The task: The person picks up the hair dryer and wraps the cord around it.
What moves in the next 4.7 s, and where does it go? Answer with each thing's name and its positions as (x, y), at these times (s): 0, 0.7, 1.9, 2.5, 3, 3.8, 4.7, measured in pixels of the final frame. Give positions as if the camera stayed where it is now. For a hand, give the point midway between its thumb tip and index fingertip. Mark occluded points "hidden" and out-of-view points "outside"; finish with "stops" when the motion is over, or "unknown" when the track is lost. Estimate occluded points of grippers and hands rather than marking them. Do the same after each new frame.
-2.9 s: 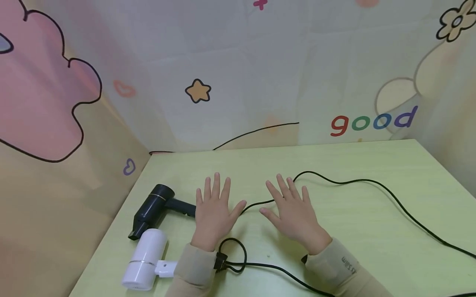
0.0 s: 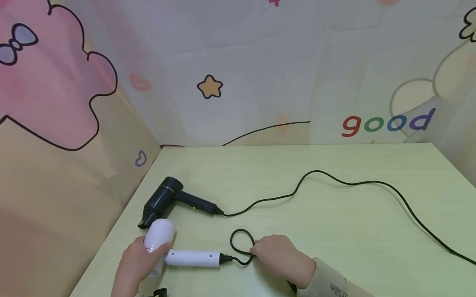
white hair dryer with black cord: (175, 257) (213, 207) (269, 152) (254, 147) (255, 149) (250, 152) (258, 162)
left hand: (168, 236) (187, 192) (240, 155) (231, 155) (232, 155) (230, 154) (241, 161)
right hand: (262, 250) (282, 202) (281, 187) (276, 195) (280, 190) (294, 180) (303, 172)

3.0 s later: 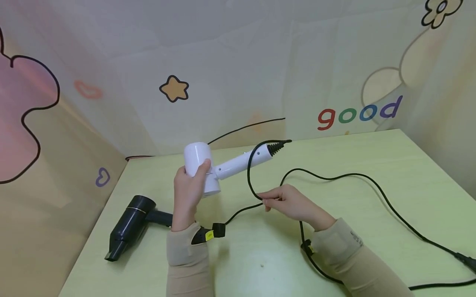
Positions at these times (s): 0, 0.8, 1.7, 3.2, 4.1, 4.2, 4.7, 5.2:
white hair dryer with black cord: (221, 172) (217, 175) (224, 188) (231, 198) (232, 187) (231, 185) (227, 178) (226, 177)
left hand: (205, 163) (202, 163) (215, 170) (223, 177) (219, 168) (218, 167) (212, 162) (209, 161)
right hand: (260, 195) (274, 182) (282, 174) (297, 162) (291, 169) (290, 171) (283, 176) (276, 183)

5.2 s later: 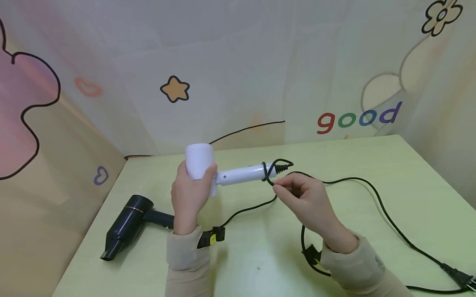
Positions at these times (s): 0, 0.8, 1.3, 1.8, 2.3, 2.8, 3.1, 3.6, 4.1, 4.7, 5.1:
white hair dryer with black cord: (225, 178) (215, 177) (207, 176) (210, 177) (208, 177) (213, 177) (217, 179) (216, 181) (218, 188) (224, 192) (229, 194)
left hand: (207, 162) (196, 163) (188, 164) (190, 163) (189, 164) (194, 165) (200, 165) (203, 165) (208, 167) (213, 170) (218, 171)
right hand: (274, 185) (258, 194) (255, 194) (257, 191) (260, 192) (263, 190) (269, 184) (278, 182) (281, 178) (280, 169) (277, 163)

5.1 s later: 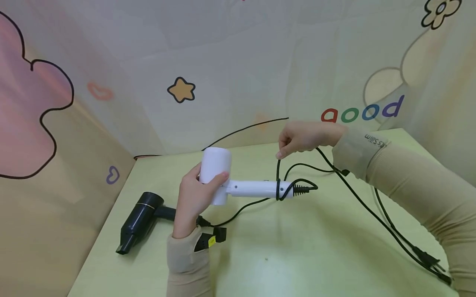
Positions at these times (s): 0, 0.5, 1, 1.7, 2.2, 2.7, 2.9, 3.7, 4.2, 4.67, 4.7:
white hair dryer with black cord: (236, 188) (237, 186) (233, 182) (222, 174) (216, 173) (210, 174) (211, 174) (209, 175) (210, 175) stops
left hand: (225, 167) (224, 167) (218, 165) (205, 161) (199, 162) (194, 163) (194, 162) (192, 162) (194, 163) stops
right hand: (282, 158) (279, 158) (281, 163) (278, 189) (273, 207) (269, 201) (269, 200) (266, 191) (266, 184) (273, 178) (273, 177)

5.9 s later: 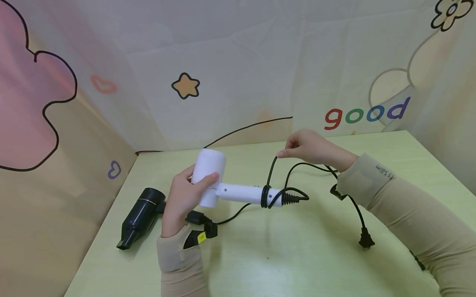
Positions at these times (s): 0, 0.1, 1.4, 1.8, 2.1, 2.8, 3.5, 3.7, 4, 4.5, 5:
white hair dryer with black cord: (227, 191) (227, 192) (232, 184) (230, 179) (227, 176) (222, 170) (218, 170) stops
left hand: (218, 169) (218, 169) (218, 163) (214, 160) (211, 159) (206, 158) (200, 158) stops
right hand: (283, 157) (284, 156) (280, 153) (275, 158) (273, 165) (273, 182) (272, 192) (270, 192) (267, 189) (265, 180) (268, 178)

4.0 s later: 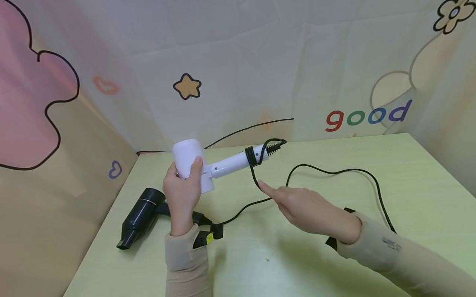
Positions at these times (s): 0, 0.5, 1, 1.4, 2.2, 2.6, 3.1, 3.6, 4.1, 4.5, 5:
white hair dryer with black cord: (216, 170) (215, 170) (218, 171) (218, 172) (227, 179) (231, 185) (233, 193) (235, 199) (235, 198) (237, 195) (238, 185)
left hand: (198, 159) (198, 159) (201, 158) (202, 159) (214, 161) (221, 164) (225, 169) (227, 174) (226, 173) (225, 170) (223, 163)
right hand: (268, 190) (265, 181) (269, 180) (271, 172) (283, 172) (279, 170) (280, 172) (279, 174) (278, 174) stops

